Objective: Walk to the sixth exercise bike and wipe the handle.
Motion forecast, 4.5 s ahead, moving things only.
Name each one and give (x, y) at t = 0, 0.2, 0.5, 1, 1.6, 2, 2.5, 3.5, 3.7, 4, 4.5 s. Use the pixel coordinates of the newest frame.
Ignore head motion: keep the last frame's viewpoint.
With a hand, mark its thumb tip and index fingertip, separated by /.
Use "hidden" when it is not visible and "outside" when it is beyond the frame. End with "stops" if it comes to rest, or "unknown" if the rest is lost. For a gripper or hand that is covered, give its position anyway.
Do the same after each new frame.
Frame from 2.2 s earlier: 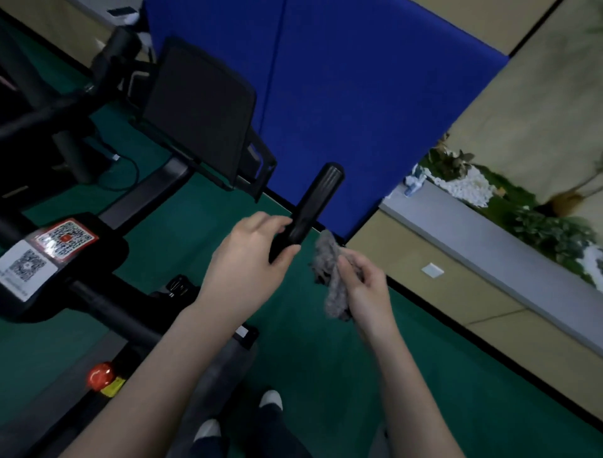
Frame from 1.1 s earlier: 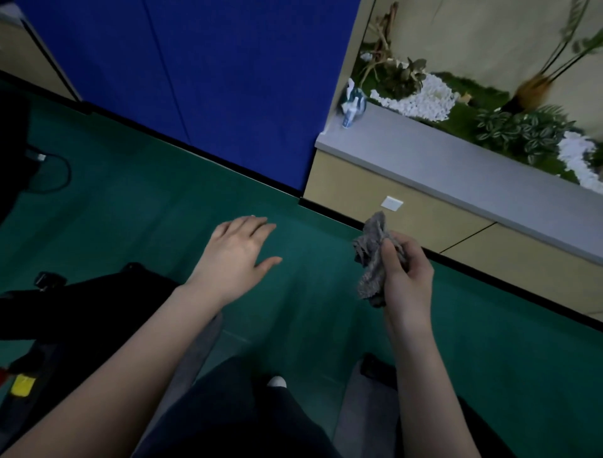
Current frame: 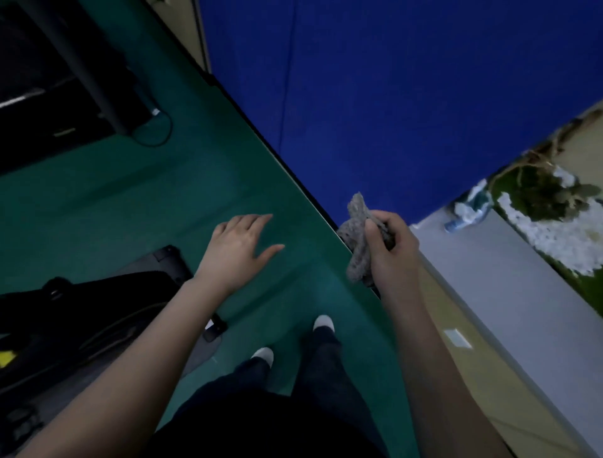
gray cleaning cloth: (360, 238) (353, 202) (374, 159) (307, 103) (188, 38) outside outside outside outside outside outside
left hand: (281, 245)/(268, 214) (283, 218)/(264, 196) (305, 186)/(274, 176) (258, 148)/(226, 150) (149, 93)/(116, 91) (93, 50)/(59, 65) (23, 11)/outside outside outside outside outside
right hand: (370, 219)/(364, 216) (359, 184)/(353, 179) (377, 140)/(370, 136) (305, 85)/(299, 81) (178, 22)/(172, 20) outside outside outside outside outside outside

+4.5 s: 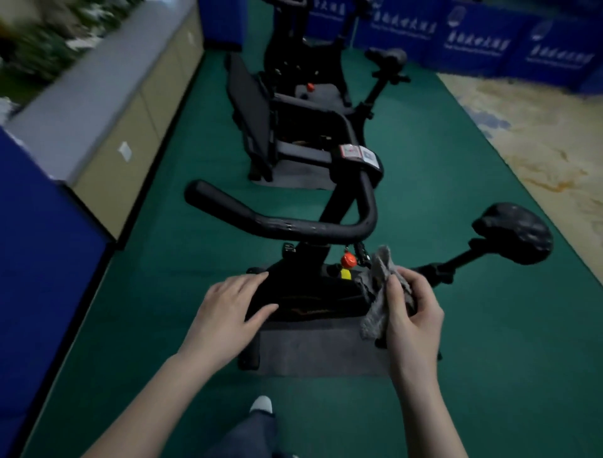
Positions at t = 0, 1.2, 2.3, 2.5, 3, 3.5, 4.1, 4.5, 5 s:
gray cleaning cloth: (380, 291) (176, 184) (220, 195) (222, 191) (202, 191) (229, 236) (187, 219) (210, 183) (239, 209)
left hand: (277, 304)/(267, 270) (225, 212)/(217, 199) (236, 226)/(226, 214) (236, 224)/(224, 215) (242, 217)/(232, 216) (245, 222)/(240, 221) (252, 223)/(241, 219) (252, 226)/(243, 220) (245, 232)/(236, 223)
right hand: (390, 278)/(384, 272) (182, 182)/(169, 189) (223, 198)/(226, 196) (227, 189)/(228, 189) (211, 188)/(206, 182) (222, 239)/(223, 238) (174, 223)/(173, 220) (194, 161)/(196, 169) (217, 189)/(212, 205)

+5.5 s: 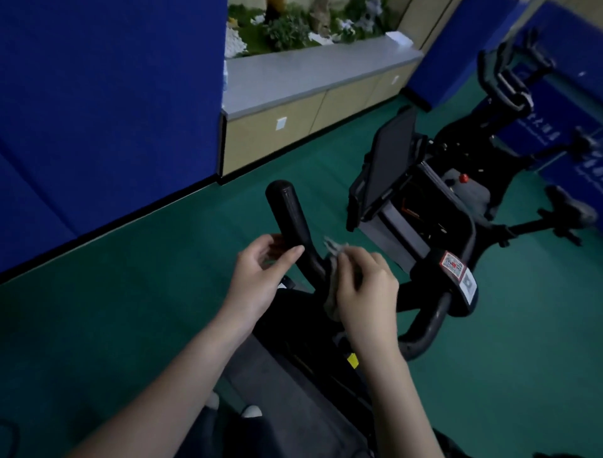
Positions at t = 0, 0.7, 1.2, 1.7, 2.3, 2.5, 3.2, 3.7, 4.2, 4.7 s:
gray cleaning cloth: (333, 269) (341, 292) (375, 310) (374, 316) (405, 342) (356, 345) (290, 295) (294, 301) (363, 356) (425, 369)
left hand: (301, 246)/(299, 244) (316, 296)/(315, 281) (337, 293)/(331, 271) (342, 297)/(335, 271) (298, 280)/(308, 263) (290, 269)/(305, 263) (279, 243)/(312, 254) (289, 258)/(306, 257) (335, 309)/(340, 288) (352, 316)/(349, 293)
right hand: (342, 253)/(336, 251) (344, 264)/(334, 273) (388, 308)/(384, 311) (388, 315)/(381, 324) (392, 349)/(419, 341) (364, 349)/(390, 364) (306, 288)/(315, 288) (312, 298)/(318, 296) (383, 363)/(395, 369) (429, 365)/(440, 361)

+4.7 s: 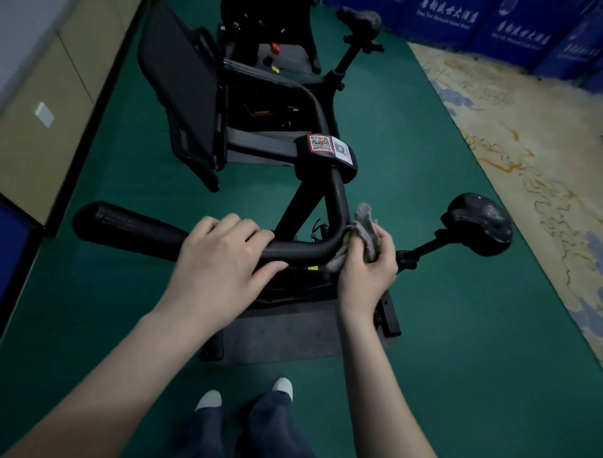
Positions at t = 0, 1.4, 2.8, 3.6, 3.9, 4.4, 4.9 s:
gray cleaning cloth: (358, 241) (342, 209) (360, 204) (345, 214) (339, 252) (354, 239) (372, 249)
left hand: (282, 260)/(264, 242) (306, 259)/(283, 245) (359, 239)/(332, 234) (355, 241)/(330, 235) (353, 240)/(329, 234) (355, 241)/(329, 234) (355, 249)/(327, 237)
right hand: (358, 235)/(363, 226) (349, 217)/(343, 201) (363, 201)/(360, 194) (338, 200)/(335, 194) (337, 235)/(332, 228) (354, 224)/(351, 219) (373, 234)/(372, 231)

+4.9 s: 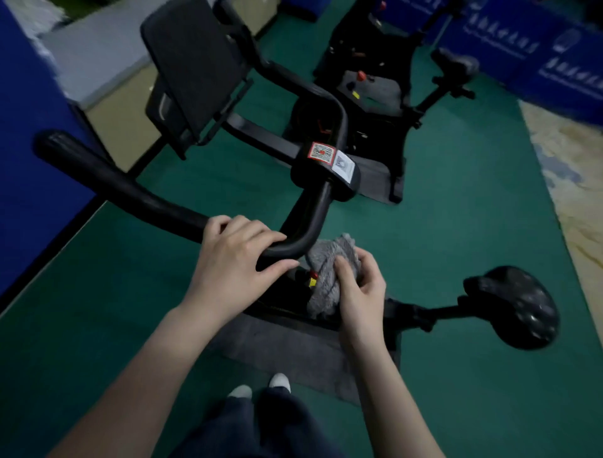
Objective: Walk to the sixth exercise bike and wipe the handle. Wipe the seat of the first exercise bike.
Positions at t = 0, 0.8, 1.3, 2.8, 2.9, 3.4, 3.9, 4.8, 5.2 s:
gray cleaning cloth: (329, 271) (489, 407) outside outside outside outside (583, 289) (512, 306) (482, 311)
left hand: (298, 259)/(284, 241) (421, 376)/(413, 335) outside/(548, 440) (599, 361)/(562, 330) outside/(574, 333) outside/(572, 338) (549, 324)/(513, 323) (537, 308)/(499, 314) (539, 310)/(514, 312)
right hand: (337, 257)/(335, 252) (506, 398)/(512, 392) outside outside outside outside (582, 285)/(568, 280) (516, 296)/(511, 304) (483, 303)/(474, 310)

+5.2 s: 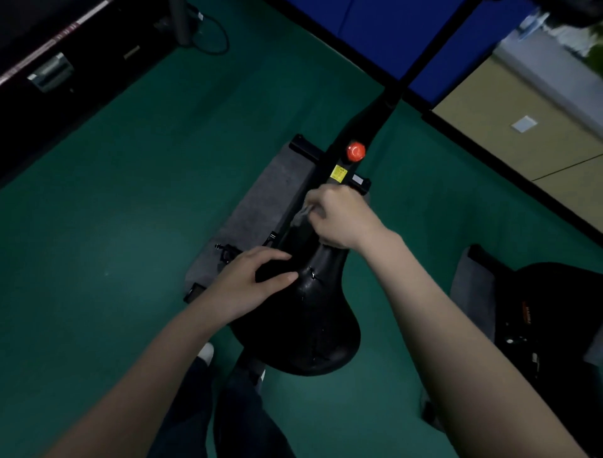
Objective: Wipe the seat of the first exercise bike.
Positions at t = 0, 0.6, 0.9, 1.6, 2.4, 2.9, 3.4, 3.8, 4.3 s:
gray cleaning cloth: (305, 217) (349, 249) (348, 298) (362, 326) (316, 323) (364, 340) (352, 357) (302, 306) (277, 303)
left hand: (297, 277)/(296, 258) (295, 278)/(295, 256) (292, 283)/(294, 257) (258, 359)/(266, 265) (252, 360)/(264, 267) (249, 352)/(263, 266) (257, 364)/(240, 274) (262, 370)/(233, 284) (270, 372)/(230, 295)
right hand: (318, 208)/(308, 208) (361, 232)/(350, 239) (351, 289)/(345, 282) (364, 325)/(359, 313) (318, 352)/(319, 325) (366, 346)/(371, 330) (361, 357)/(378, 344) (321, 327)/(307, 304) (304, 317)/(283, 306)

